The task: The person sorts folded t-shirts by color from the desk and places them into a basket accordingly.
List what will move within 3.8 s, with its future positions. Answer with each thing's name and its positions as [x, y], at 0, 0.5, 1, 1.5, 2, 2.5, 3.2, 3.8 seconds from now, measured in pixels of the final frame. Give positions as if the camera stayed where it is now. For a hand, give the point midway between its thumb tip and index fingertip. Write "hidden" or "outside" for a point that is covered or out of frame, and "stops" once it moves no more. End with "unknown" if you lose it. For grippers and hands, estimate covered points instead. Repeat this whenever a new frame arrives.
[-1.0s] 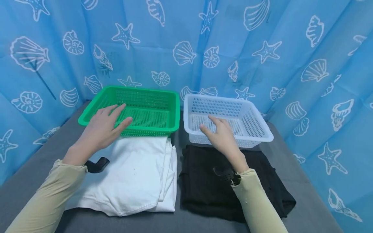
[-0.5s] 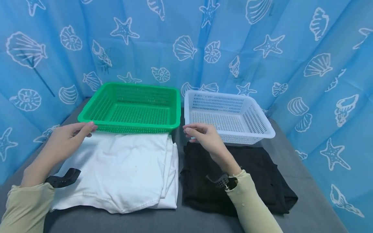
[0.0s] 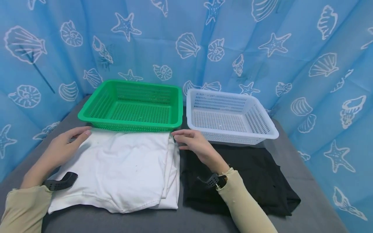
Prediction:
left hand: [93, 131] [97, 134] [96, 132] [96, 136] [101, 144] [101, 145] [101, 147] [98, 144]
right hand: [177, 137] [170, 141] [167, 142] [163, 149] [157, 155] stops

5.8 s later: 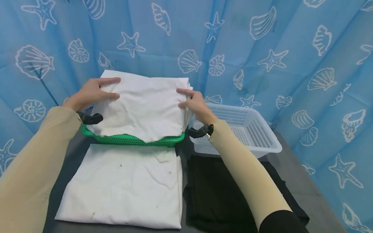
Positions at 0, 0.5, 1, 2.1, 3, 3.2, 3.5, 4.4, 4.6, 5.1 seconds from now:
folded wrinkled white t-shirt: [143, 107] [135, 114] [136, 122] stops
left hand: [123, 86] [124, 95] [100, 120] [103, 151] [104, 153] [107, 156] [104, 154] [106, 158] [98, 152] [100, 151]
right hand: [181, 97] [175, 106] [185, 130] [170, 157] [166, 156] [165, 158] [162, 162] [163, 166] [165, 160] [171, 156]

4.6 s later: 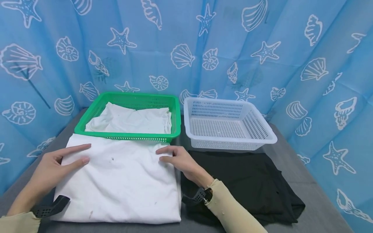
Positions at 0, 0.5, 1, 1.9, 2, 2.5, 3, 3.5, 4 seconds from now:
folded stained white t-shirt: [120, 179] [120, 179] [121, 182] [120, 182] [120, 182] [120, 179] [121, 175] [121, 166] [115, 134]
left hand: [93, 152] [94, 151] [101, 159] [102, 159] [102, 158] [102, 159] [95, 153] [88, 149] [79, 123]
right hand: [161, 157] [167, 153] [173, 156] [154, 166] [155, 167] [154, 162] [157, 153] [157, 150] [157, 116]

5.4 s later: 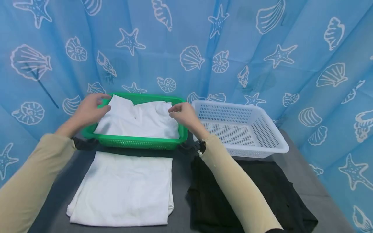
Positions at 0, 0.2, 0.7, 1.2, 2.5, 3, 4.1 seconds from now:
small folded white t-shirt: [124, 187] [124, 187] [124, 187] [124, 187] [135, 185] [134, 185] [134, 182]
left hand: [115, 102] [110, 119] [110, 146] [98, 154] [121, 163] [122, 164] [115, 157]
right hand: [173, 113] [177, 123] [170, 161] [173, 162] [165, 165] [166, 165] [167, 162]

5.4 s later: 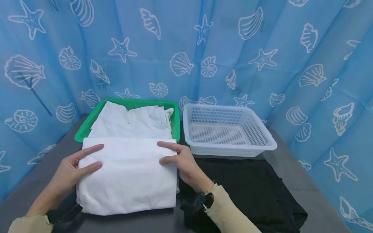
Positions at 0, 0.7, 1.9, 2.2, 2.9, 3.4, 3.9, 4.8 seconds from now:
small folded white t-shirt: [128, 175] [131, 108] [131, 123] stops
left hand: [106, 153] [109, 94] [188, 169] [201, 170] [209, 180] [205, 180] [203, 173] [212, 182]
right hand: [162, 152] [162, 95] [258, 164] [271, 170] [267, 175] [264, 178] [261, 179] [256, 182]

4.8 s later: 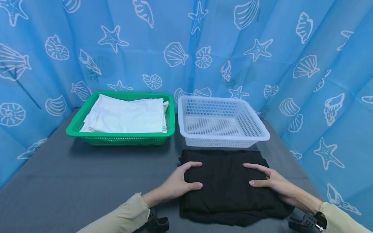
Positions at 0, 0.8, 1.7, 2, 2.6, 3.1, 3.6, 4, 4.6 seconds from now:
folded black t-shirt: [226, 181] [225, 181] [224, 180] [223, 181] [220, 180] [220, 179] [229, 163] [226, 129] [216, 124]
left hand: [207, 173] [201, 167] [201, 169] [201, 169] [196, 164] [198, 165] [204, 155] [200, 123] [195, 110]
right hand: [250, 173] [256, 171] [248, 172] [248, 174] [243, 173] [239, 171] [254, 151] [252, 120] [249, 113]

